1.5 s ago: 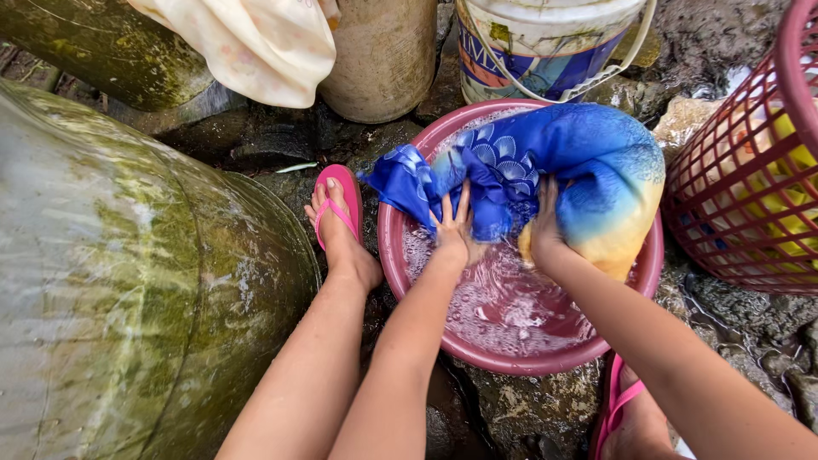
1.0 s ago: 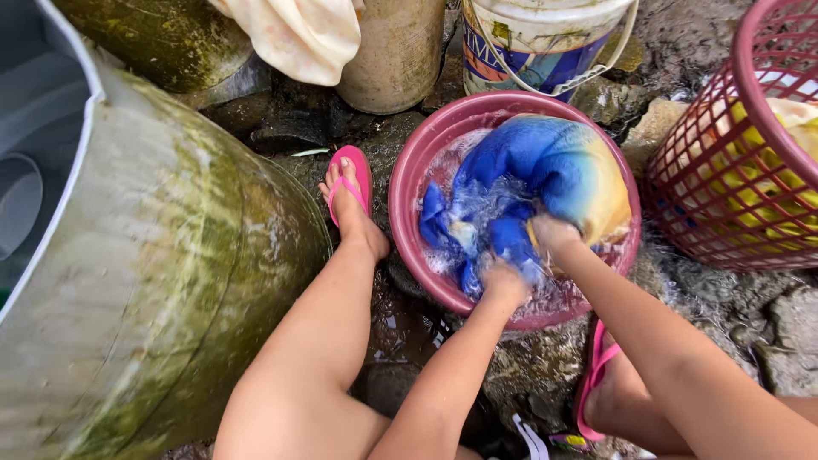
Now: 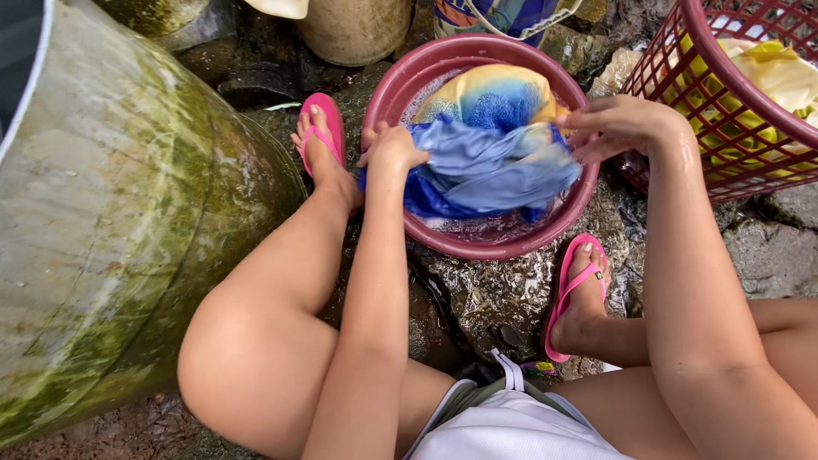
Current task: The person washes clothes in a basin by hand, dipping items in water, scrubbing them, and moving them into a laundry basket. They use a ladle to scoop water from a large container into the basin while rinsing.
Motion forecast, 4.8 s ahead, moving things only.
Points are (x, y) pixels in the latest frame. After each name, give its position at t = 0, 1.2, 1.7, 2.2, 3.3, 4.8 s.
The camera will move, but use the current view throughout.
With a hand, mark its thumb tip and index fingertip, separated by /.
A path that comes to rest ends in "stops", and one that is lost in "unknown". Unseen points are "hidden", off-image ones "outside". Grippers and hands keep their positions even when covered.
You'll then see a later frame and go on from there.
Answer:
blue and yellow satin cloth: (486, 151) (491, 154) (538, 84) (540, 48) (492, 155) (496, 157)
left hand: (438, 160)/(404, 127) (482, 211)/(472, 198) (505, 33)/(513, 22) outside (475, 144)/(471, 116) (492, 122)/(484, 98)
right hand: (558, 128)/(571, 122) (493, 221)/(493, 198) (562, 34)/(566, 12) (572, 17)/outside (502, 151)/(501, 120) (519, 126)/(525, 109)

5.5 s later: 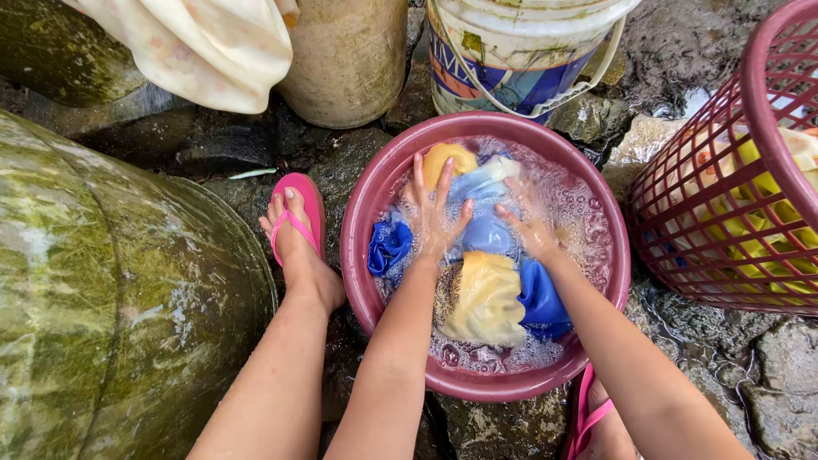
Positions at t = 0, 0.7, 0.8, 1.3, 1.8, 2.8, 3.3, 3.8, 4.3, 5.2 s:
blue and yellow satin cloth: (476, 249) (485, 265) (490, 261) (520, 273) (493, 243) (539, 170) (558, 234) (501, 241) (498, 237) (604, 217)
left hand: (470, 202)/(450, 161) (514, 203)/(504, 208) (531, 194)/(520, 200) (498, 240)/(497, 189) (481, 274)/(473, 208) (495, 49)/(493, 15) unknown
right hand: (498, 213)/(507, 182) (512, 203)/(490, 201) (514, 200)/(490, 203) (527, 300)/(536, 207) (500, 279)/(488, 204) (591, 103)/(576, 57) (711, 176)/(664, 116) (533, 304)/(545, 198) (498, 270)/(513, 221) (546, 212)/(581, 147)

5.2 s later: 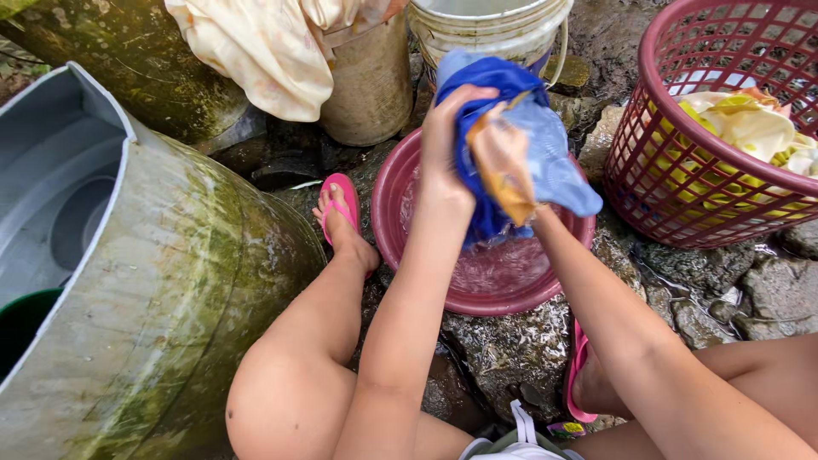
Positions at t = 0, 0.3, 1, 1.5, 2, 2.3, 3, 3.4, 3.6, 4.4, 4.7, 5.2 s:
blue and yellow satin cloth: (509, 147) (502, 171) (474, 196) (517, 189) (483, 173) (530, 178) (549, 224) (641, 119) (745, 99) (756, 95) stops
cream and orange patterned cloth: (268, 45) (268, 45) (268, 45) (268, 45) (268, 45) (268, 45) (268, 45) (268, 45) (268, 45) (268, 45) outside outside
left hand: (480, 100)/(482, 95) (436, 202)/(407, 197) (444, 191)/(473, 181) (478, 155)/(495, 146) (417, 155)/(439, 150) (531, 190)/(525, 172) (582, 265)/(581, 221) (633, 90)/(621, 81) (688, 23)/(647, 32) (519, 62)/outside (360, 25)/outside (350, 66)/(349, 49)
right hand: (489, 162)/(511, 122) (553, 107)/(528, 97) (529, 147)/(496, 137) (555, 187)/(514, 180) (562, 178)/(520, 165) (540, 138)/(514, 144) (501, 179)/(495, 179) (710, 59)/(685, 56) (813, 79)/(800, 66) (569, 118)/(561, 108) (507, 149)/(497, 135) (483, 121)/(463, 129)

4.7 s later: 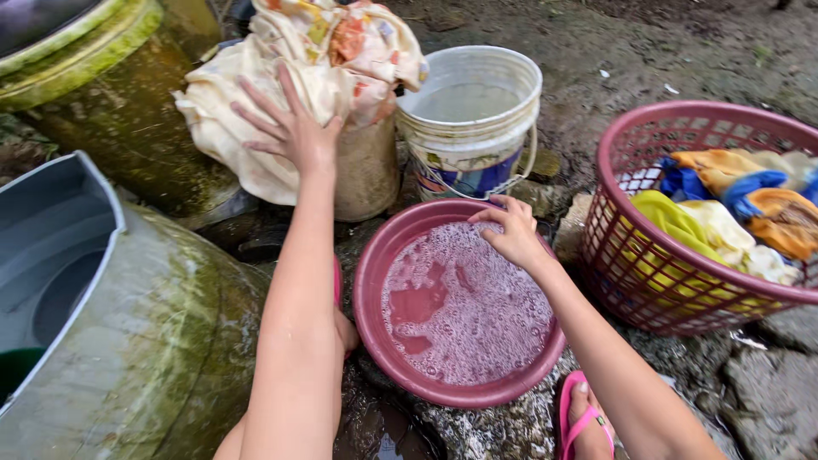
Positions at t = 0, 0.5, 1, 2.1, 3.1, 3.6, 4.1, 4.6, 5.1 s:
cream and orange patterned cloth: (297, 96) (287, 104) (432, 235) (476, 324) (492, 297) (482, 302) (471, 299) (456, 294) (459, 300)
left hand: (346, 125)/(284, 63) (335, 161)/(334, 147) (374, 211)/(371, 212) (433, 262)/(408, 232) (491, 272)/(501, 245) (458, 273)/(461, 257) (486, 282)/(490, 258) (461, 262)/(461, 248) (476, 266)/(474, 244)
right hand: (484, 234)/(474, 220) (459, 210)/(442, 213) (499, 288)/(491, 285) (499, 335)/(508, 271) (485, 331)/(484, 318) (500, 319)/(511, 260) (474, 327)/(470, 307) (470, 310)/(473, 286) (489, 302)/(493, 305)

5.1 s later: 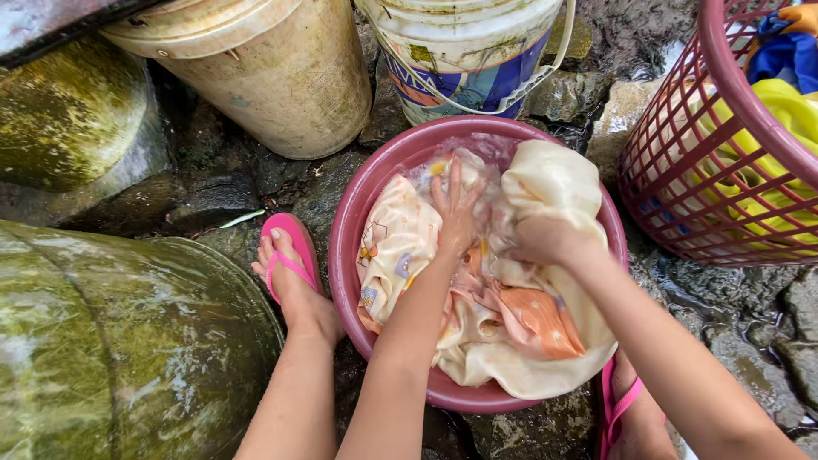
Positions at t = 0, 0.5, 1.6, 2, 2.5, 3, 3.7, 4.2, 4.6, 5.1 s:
cream and orange patterned cloth: (479, 268) (479, 266) (490, 274) (475, 262) (482, 269) (475, 247) (470, 234) (482, 254) (486, 230) (489, 252)
left hand: (489, 208)/(488, 180) (459, 187)/(445, 169) (478, 235)/(469, 190) (448, 214)/(464, 180) (455, 204)/(455, 171) (437, 362)/(456, 288) (460, 286)/(460, 265) (445, 200)/(440, 183) unknown
right hand: (512, 258)/(515, 258) (479, 226)/(515, 204) (469, 270)/(490, 200) (483, 215)/(486, 195) (482, 224)/(483, 200) (493, 366)/(471, 282) (470, 297)/(487, 272) (488, 227)/(487, 190) (589, 155)/(580, 96) (490, 294)/(478, 204)

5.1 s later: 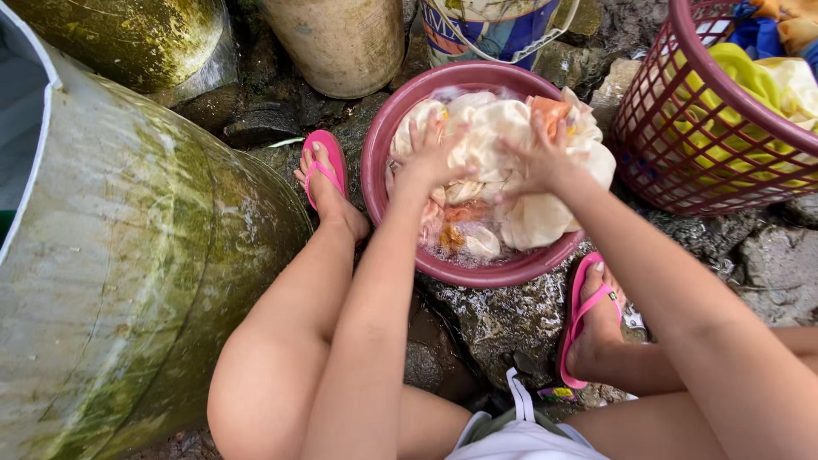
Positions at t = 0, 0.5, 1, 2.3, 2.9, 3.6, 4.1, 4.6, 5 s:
cream and orange patterned cloth: (496, 169) (488, 181) (485, 208) (496, 194) (508, 110) (516, 154) (487, 127) (543, 93) (574, 86)
left hand: (475, 177)/(467, 123) (476, 195)/(458, 153) (468, 196)/(453, 172) (502, 219)/(489, 178) outside (466, 195)/(425, 100) (486, 157)/(456, 161) (508, 91)/(510, 79) (484, 105)/(499, 81)
right hand: (494, 205)/(491, 134) (486, 191)/(489, 150) (495, 179)/(494, 177) (494, 196)/(499, 175) (516, 189)/(541, 127) (580, 9)/(565, 15) (525, 11)/(496, 18) (557, 177)/(558, 167) (572, 149)/(573, 136)

